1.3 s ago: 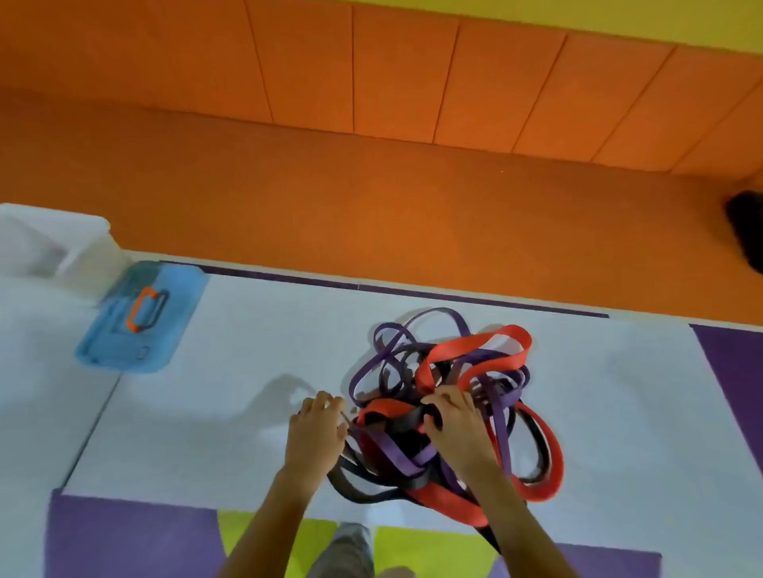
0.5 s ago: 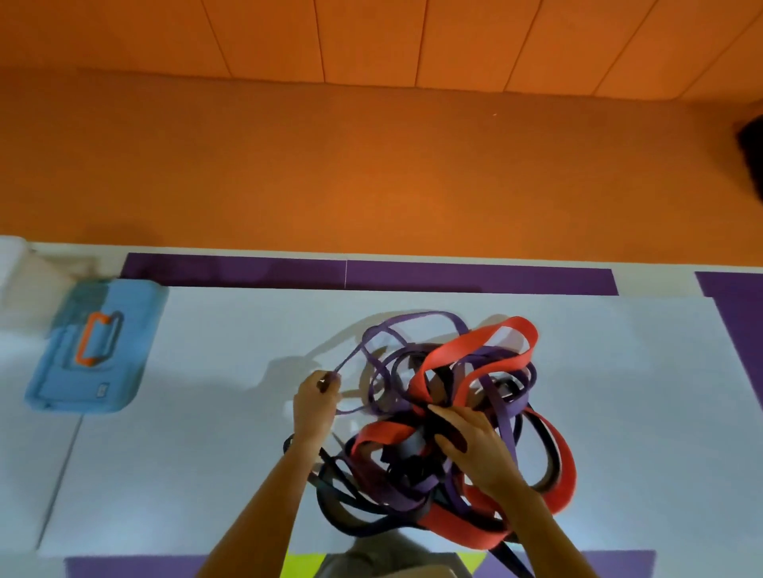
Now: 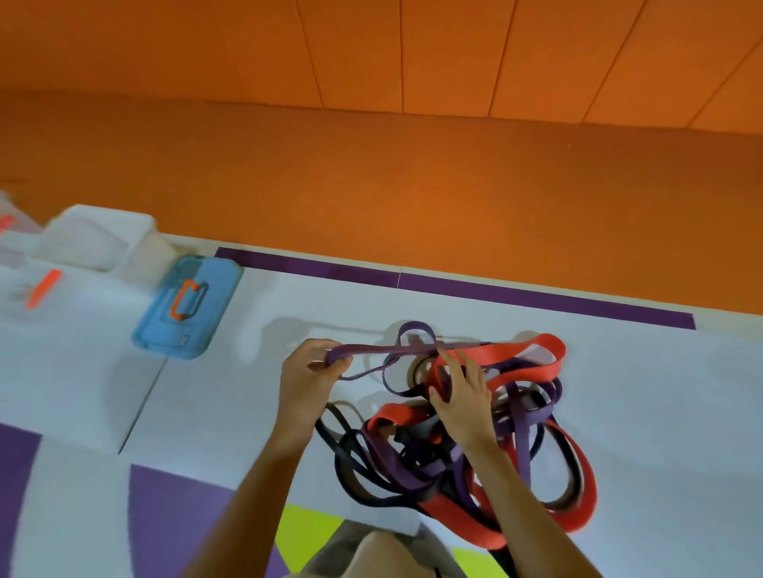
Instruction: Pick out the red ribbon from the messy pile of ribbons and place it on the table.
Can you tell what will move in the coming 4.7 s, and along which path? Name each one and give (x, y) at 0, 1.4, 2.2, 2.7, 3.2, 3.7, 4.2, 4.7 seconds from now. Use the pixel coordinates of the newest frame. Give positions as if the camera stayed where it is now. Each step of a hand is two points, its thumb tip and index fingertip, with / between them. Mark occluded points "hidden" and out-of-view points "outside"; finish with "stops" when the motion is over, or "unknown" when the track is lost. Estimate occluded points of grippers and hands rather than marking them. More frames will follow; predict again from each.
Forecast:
red ribbon: (489, 355) (410, 411) (471, 386) (462, 432) (450, 424) (424, 363) (398, 400) (393, 409)
purple ribbon: (399, 350) (418, 458) (434, 353) (401, 349) stops
black ribbon: (417, 447) (440, 440) (438, 434) (440, 449) (407, 420) (401, 440) (414, 435) (426, 417)
left hand: (347, 357)/(341, 347) (370, 373)/(370, 374) (420, 419)/(420, 433) (386, 465)/(397, 415) (348, 384)/(342, 384) (373, 414)/(376, 416) (352, 392)/(360, 376) (386, 367)/(393, 382)
right hand: (432, 388)/(441, 352) (517, 413)/(514, 405) (478, 431)/(476, 407) (453, 388)/(454, 363) (434, 382)/(426, 369) (387, 408)/(403, 406) (435, 407)/(442, 396) (414, 388)/(406, 376)

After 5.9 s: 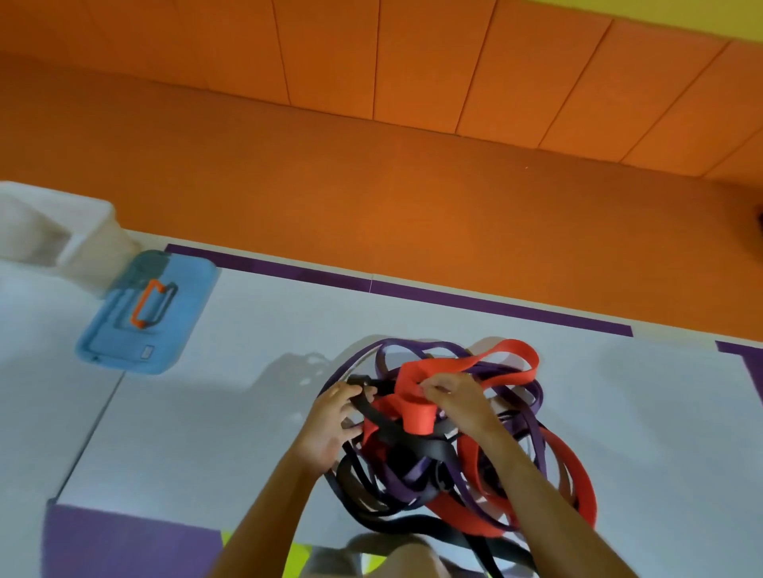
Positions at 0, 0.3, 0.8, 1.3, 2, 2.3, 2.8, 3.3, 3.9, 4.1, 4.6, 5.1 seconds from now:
red ribbon: (417, 405) (439, 379) (402, 364) (485, 411) (483, 381) (491, 390) (486, 394) (424, 347) (383, 386) (391, 393) (471, 442) (478, 441)
purple ribbon: (411, 352) (411, 352) (411, 352) (449, 367) (497, 379) (499, 418) (477, 378) (487, 392) (484, 393) (484, 393) (484, 393) (499, 400)
black ribbon: (411, 447) (409, 441) (418, 461) (418, 461) (418, 461) (418, 461) (418, 461) (420, 442) (408, 446) (413, 456) (439, 472) (450, 479)
left hand: (360, 388)/(367, 391) (350, 425)/(339, 418) (405, 383)/(394, 360) (377, 366)/(360, 337) (482, 384)/(466, 382) (491, 401)/(478, 391) (479, 371)/(471, 373) (365, 291)/(343, 288) (370, 343)/(349, 313) (391, 352)/(378, 330) (487, 404)/(483, 396) (463, 457)/(496, 423)
right hand: (426, 391)/(419, 394) (468, 338)/(457, 338) (456, 357)/(453, 353) (510, 437)/(512, 404) (524, 431)/(515, 423) (559, 429)/(566, 421) (512, 438)/(514, 402) (543, 446)/(548, 442) (508, 437)/(495, 442) (477, 441)/(477, 441) (541, 490)/(559, 508) (545, 480)/(532, 443)

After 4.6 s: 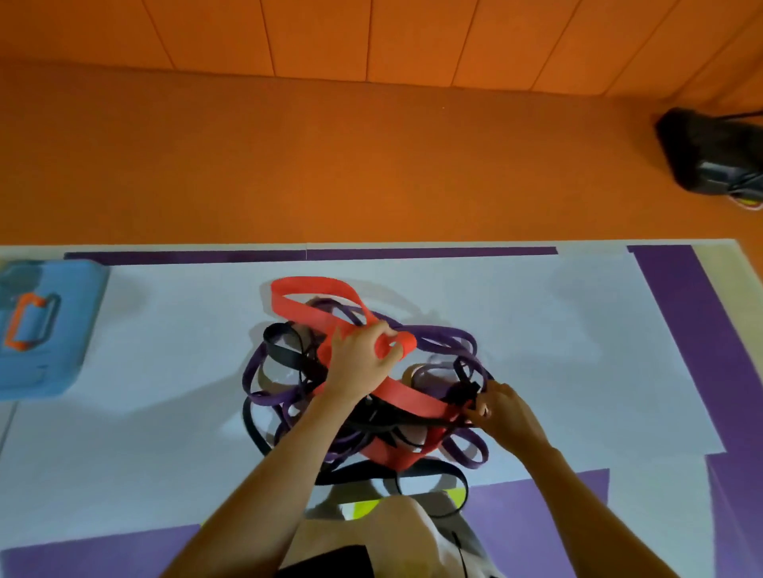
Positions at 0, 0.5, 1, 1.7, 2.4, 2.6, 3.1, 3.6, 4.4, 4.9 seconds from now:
red ribbon: (387, 384) (405, 381) (365, 316) (272, 332) (243, 335) (243, 348) (235, 354) (250, 341) stops
purple ribbon: (429, 340) (429, 339) (431, 334) (413, 340) (401, 345) (401, 345) (387, 347) (365, 344) (399, 348) (303, 350)
black ribbon: (381, 417) (398, 419) (378, 398) (344, 404) (330, 400) (318, 408) (321, 428) (309, 415) (329, 415) (318, 425)
left hand: (397, 345)/(394, 339) (393, 398)/(420, 360) (349, 316)/(348, 285) (250, 312)/(239, 285) (214, 314)/(191, 305) (228, 329)/(206, 316) (215, 336)/(195, 319) (235, 323)/(224, 310) (222, 319)/(205, 305) (223, 320)/(208, 309)
right hand: (465, 410)/(482, 421) (471, 400)/(456, 370) (487, 405)/(473, 378) (422, 419)/(419, 398) (380, 424)/(391, 395) (335, 401)/(340, 373) (351, 409)/(354, 392) (363, 355)/(373, 357) (349, 425)/(385, 376) (347, 357)/(357, 323)

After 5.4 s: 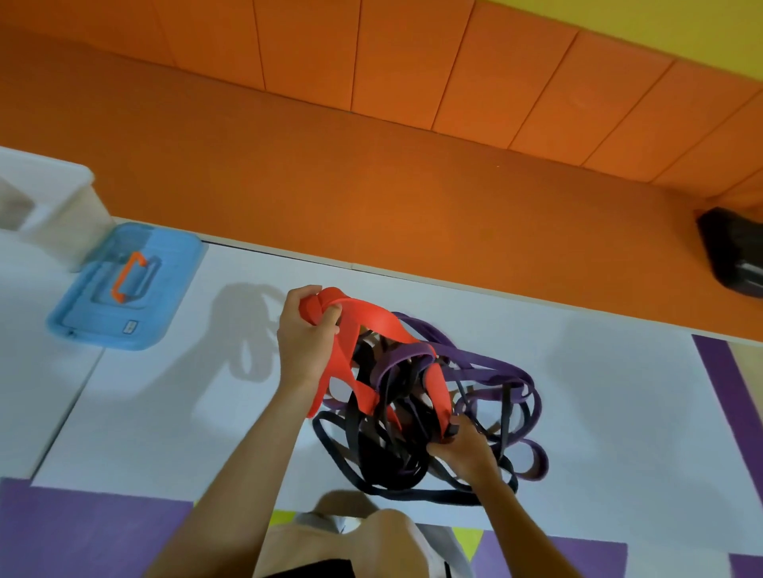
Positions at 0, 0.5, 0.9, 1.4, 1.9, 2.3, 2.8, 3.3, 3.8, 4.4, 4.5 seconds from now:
red ribbon: (346, 331) (344, 331) (346, 327) (347, 331) (331, 332) (339, 334) (345, 327) (335, 332) (314, 319) (278, 307) (259, 310)
purple ribbon: (459, 364) (459, 364) (459, 364) (477, 381) (472, 371) (430, 356) stops
black ribbon: (393, 435) (397, 415) (390, 406) (373, 423) (387, 424) (387, 450) (393, 447) (419, 458) (421, 456) (410, 443) (411, 441)
left hand: (334, 298)/(321, 286) (333, 304)/(325, 285) (328, 302)/(319, 291) (330, 315)/(322, 303) (306, 310)/(296, 299) (320, 314)/(311, 300) (328, 302)/(318, 287) (320, 299)/(307, 289) (287, 288)/(270, 277) (238, 270)/(213, 257) (227, 277)/(200, 260)
right hand: (426, 452)/(443, 427) (444, 376)/(444, 365) (427, 374)/(428, 352) (387, 430)/(395, 414) (460, 431)/(459, 417) (411, 415)/(410, 405) (391, 410)/(422, 382) (470, 421)/(485, 419) (463, 427)/(471, 407) (454, 406)/(464, 378) (442, 402)/(459, 369)

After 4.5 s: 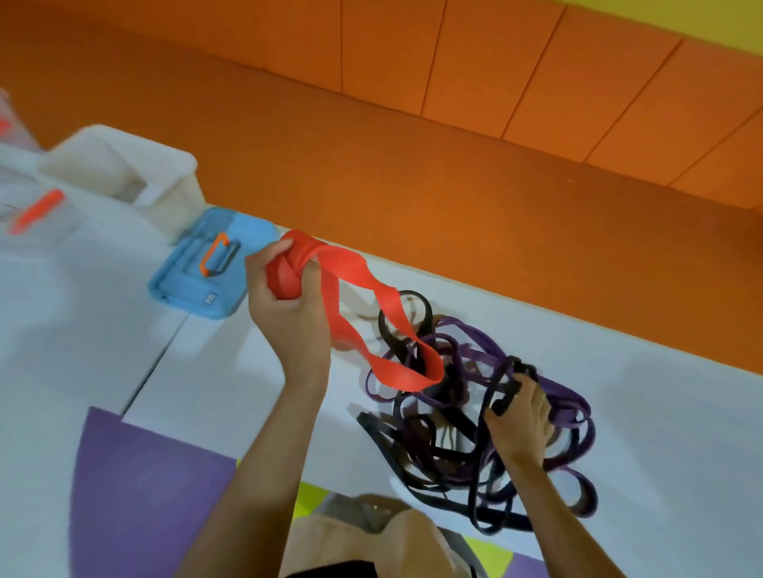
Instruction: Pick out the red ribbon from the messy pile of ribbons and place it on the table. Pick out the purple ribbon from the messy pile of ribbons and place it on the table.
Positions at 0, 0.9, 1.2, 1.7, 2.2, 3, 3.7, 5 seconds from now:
red ribbon: (331, 296) (259, 275) (281, 296) (287, 335) (279, 360) stops
black ribbon: (453, 447) (487, 441) (487, 441) (487, 441) (487, 441) (487, 441) (474, 441) (463, 449)
left hand: (312, 260)/(293, 243) (253, 253)/(242, 230) (276, 274)/(265, 251) (292, 351)/(276, 309) (369, 368)/(372, 331) (462, 408)/(456, 374) (463, 391)/(467, 360) (409, 384)/(421, 370)
right hand: (490, 414)/(512, 384) (386, 373)/(378, 352) (360, 366)/(353, 355) (346, 383)/(343, 374) (428, 403)/(425, 387) (556, 449)/(544, 427) (507, 414)/(507, 402) (499, 426)/(501, 434)

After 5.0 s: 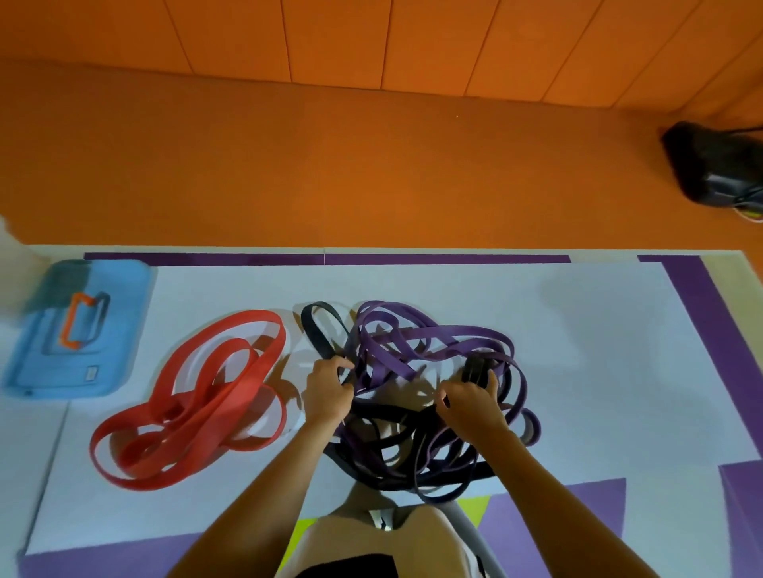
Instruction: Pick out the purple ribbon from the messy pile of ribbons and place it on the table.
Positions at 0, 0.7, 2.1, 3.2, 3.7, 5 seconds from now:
purple ribbon: (405, 340) (429, 341) (454, 299) (495, 270) (480, 309) (372, 330)
black ribbon: (411, 429) (398, 434) (424, 402) (419, 415) stops
left hand: (344, 387)/(352, 368) (344, 386)/(336, 367) (353, 353)/(332, 310) (464, 285)/(468, 284) (497, 348)/(486, 310) (330, 321)/(309, 295)
right hand: (439, 395)/(443, 400) (386, 389)/(356, 337) (453, 276)/(467, 278) (546, 233)/(518, 241) (529, 285)/(511, 290) (407, 401)/(404, 389)

